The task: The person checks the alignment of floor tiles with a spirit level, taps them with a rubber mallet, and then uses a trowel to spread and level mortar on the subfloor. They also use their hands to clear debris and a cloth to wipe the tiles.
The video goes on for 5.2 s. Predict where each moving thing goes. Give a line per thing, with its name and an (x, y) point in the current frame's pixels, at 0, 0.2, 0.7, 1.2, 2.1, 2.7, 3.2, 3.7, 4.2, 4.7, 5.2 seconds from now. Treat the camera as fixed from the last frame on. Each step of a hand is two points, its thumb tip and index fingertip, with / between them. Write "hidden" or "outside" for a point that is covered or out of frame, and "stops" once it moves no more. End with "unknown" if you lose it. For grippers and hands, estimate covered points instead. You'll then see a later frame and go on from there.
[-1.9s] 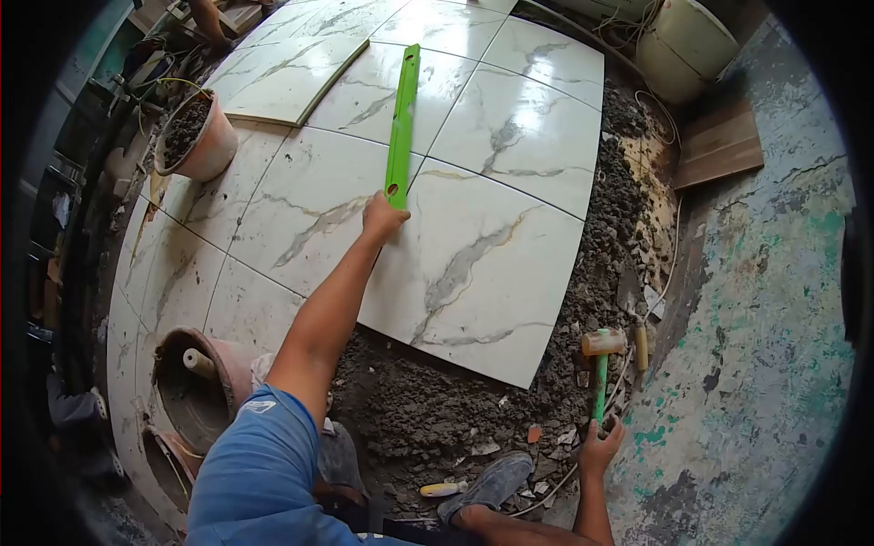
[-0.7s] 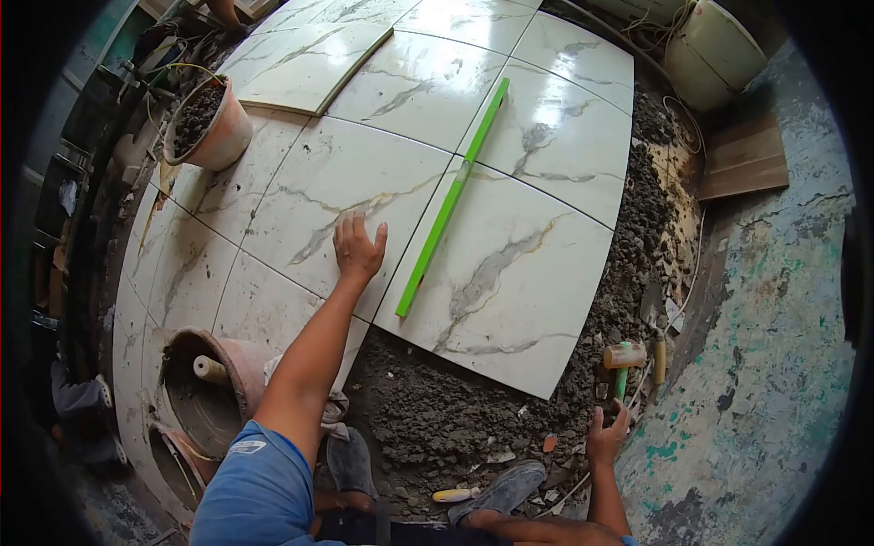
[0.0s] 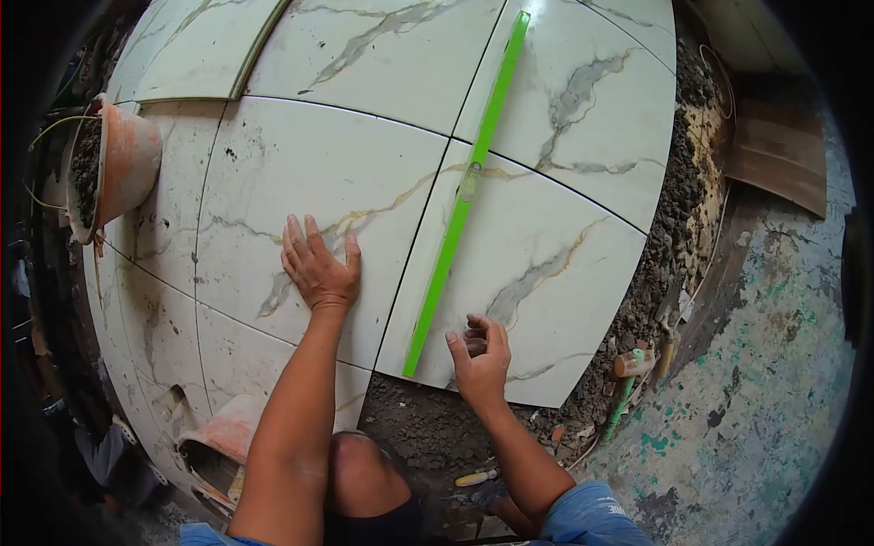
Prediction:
green spirit level: (467, 188) (467, 188) (462, 203) (461, 204) (460, 209) (460, 211) (460, 210) (460, 211) (455, 219) (448, 226) (447, 243)
right hand: (446, 336)/(470, 320) (411, 319)/(451, 310) (399, 344)/(425, 350) (401, 353)/(434, 348) (390, 383)/(419, 377) (394, 384)/(412, 385) (394, 383)/(412, 387) (394, 384)/(411, 384) (394, 394)/(411, 396) (388, 405)/(409, 404) (516, 412)/(545, 404)

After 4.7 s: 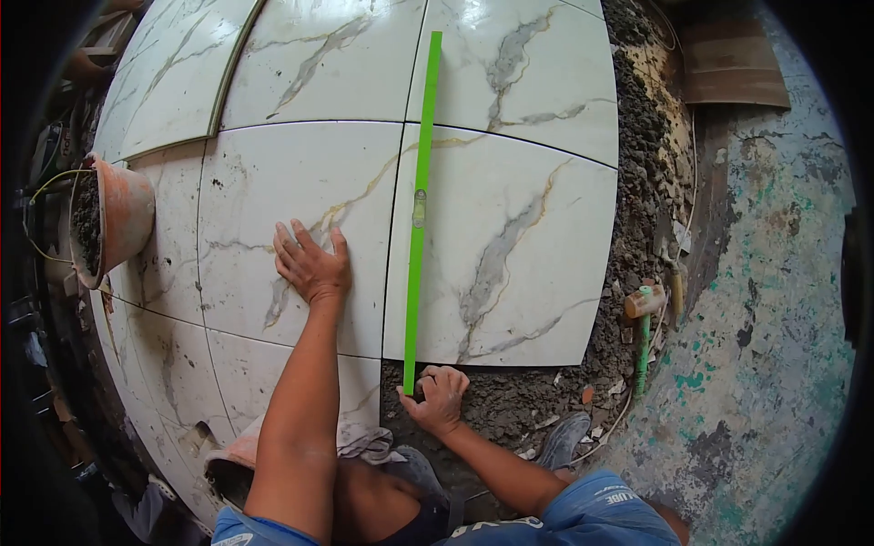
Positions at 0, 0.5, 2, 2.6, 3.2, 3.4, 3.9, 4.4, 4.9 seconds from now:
green spirit level: (421, 202) (420, 213) (602, 255) (603, 238) (646, 261) (640, 270) (702, 283) (718, 332) (671, 287)
left hand: (333, 231)/(291, 221) (405, 283)/(404, 249) (588, 313)/(562, 287) (446, 154)/(420, 109) (458, 151)/(434, 106) (635, 257)/(617, 185) (550, 396)/(572, 369) (573, 375)/(591, 339) (516, 437)/(537, 407)
right hand: (402, 391)/(422, 385) (531, 369)/(559, 355) (560, 356)/(587, 326) (574, 344)/(594, 322) (600, 359)/(589, 346) (591, 389)/(569, 375) (634, 362)/(633, 346) (642, 388)/(641, 376) (614, 368)/(615, 365)

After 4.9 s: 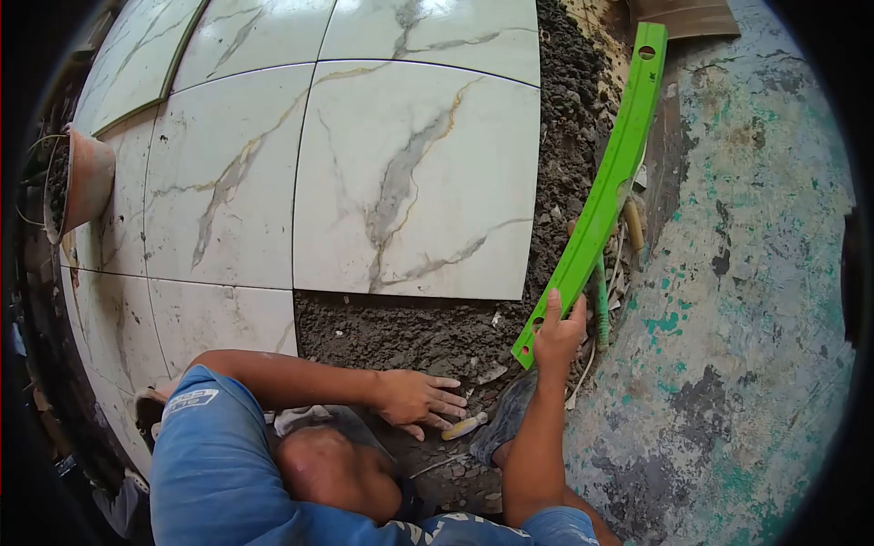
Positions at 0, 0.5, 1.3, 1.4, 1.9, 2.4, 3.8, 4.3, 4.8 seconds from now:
green spirit level: (612, 191) (536, 158) (543, 143) (544, 140) (543, 136) (501, 127) (438, 138) stops
left hand: (443, 382)/(469, 347) (343, 98)/(323, 65) (341, 88)/(320, 54) stops
right hand: (554, 291)/(558, 292) (515, 250)/(527, 250) (517, 228)/(528, 229) (518, 223)/(530, 222) (520, 185)/(539, 181) (479, 150)/(497, 148) (550, 135)/(569, 142) (413, 177)/(448, 163) (415, 189)/(439, 171)

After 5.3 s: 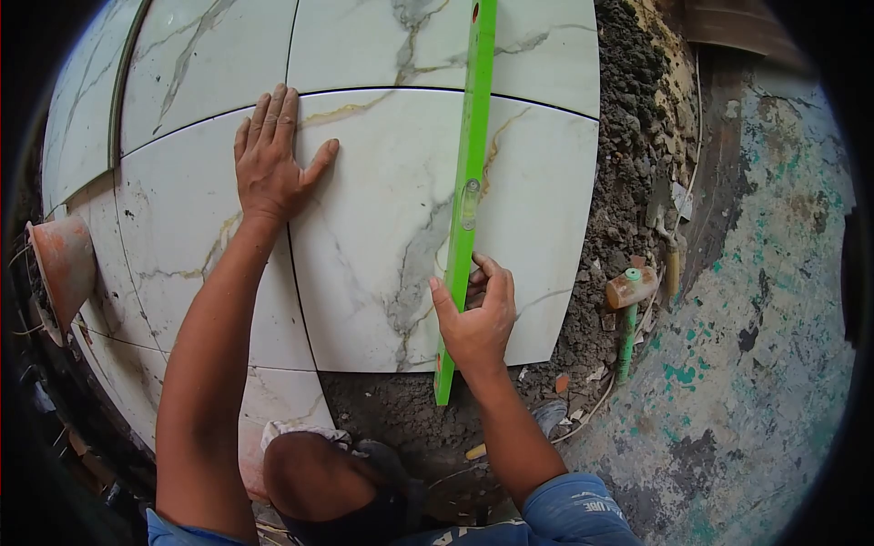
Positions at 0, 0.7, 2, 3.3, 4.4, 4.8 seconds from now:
left hand: (330, 141)/(290, 89) (331, 139)/(292, 89) (326, 140)/(280, 105) (346, 228)/(286, 177) (362, 400)/(319, 369) (354, 376)/(317, 353)
right hand: (440, 282)/(477, 258) (444, 387)/(470, 376) (542, 305)/(581, 287) unknown

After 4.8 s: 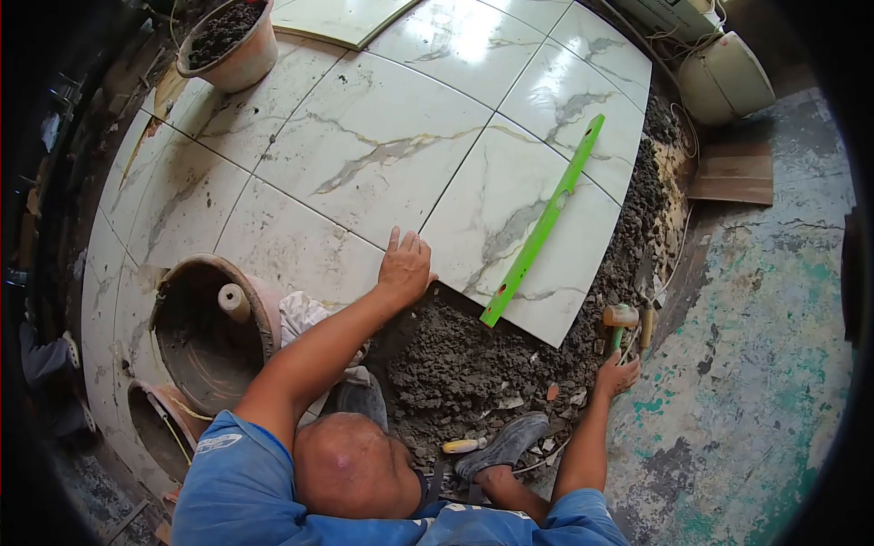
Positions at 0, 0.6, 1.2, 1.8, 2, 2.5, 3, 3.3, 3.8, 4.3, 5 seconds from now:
rubber mallet with green handle: (617, 337) (615, 342) (605, 295) (503, 203) (500, 188) (610, 283) (590, 285) (589, 285) (573, 310) (599, 313) (582, 278)
left hand: (433, 277)/(421, 243) (440, 274)/(430, 244) (421, 262)/(469, 223) (423, 263)/(469, 218) (423, 261)/(469, 217) (504, 216)/(503, 174) (519, 202)/(518, 159) unknown
right hand: (620, 345)/(638, 351) (606, 361)/(617, 359) (584, 329)/(595, 315) (481, 233)/(508, 222) (487, 213)/(511, 201) (592, 307)/(608, 300) (599, 308)/(610, 292) (604, 307)/(614, 289) (593, 327)/(599, 310) (602, 324)/(614, 309) (565, 315)/(571, 307)

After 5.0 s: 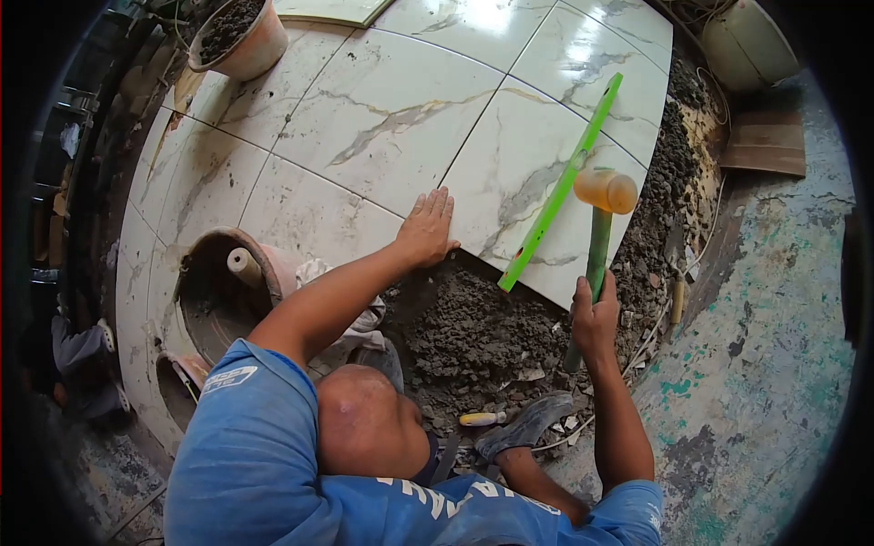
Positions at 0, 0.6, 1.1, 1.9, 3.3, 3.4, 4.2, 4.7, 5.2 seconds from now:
rubber mallet with green handle: (599, 239) (511, 196) (515, 215) (603, 267) (663, 212) (672, 214) (659, 210) (560, 91) (665, 249)
left hand: (454, 238)/(450, 195) (428, 212)/(457, 181) (431, 213)/(460, 183) (468, 216)/(515, 163) (454, 249)/(479, 169) (456, 249)/(480, 172) (458, 252)/(468, 187) (486, 240)/(471, 180) (548, 135)/(536, 100)
right hand: (580, 278)/(587, 270) (491, 209)/(486, 219) (506, 234)/(497, 245) (595, 280)/(578, 284) (662, 215)/(651, 218) (668, 220)/(657, 221) (652, 244)/(654, 228) (555, 172)/(564, 157) (645, 292)/(658, 289)

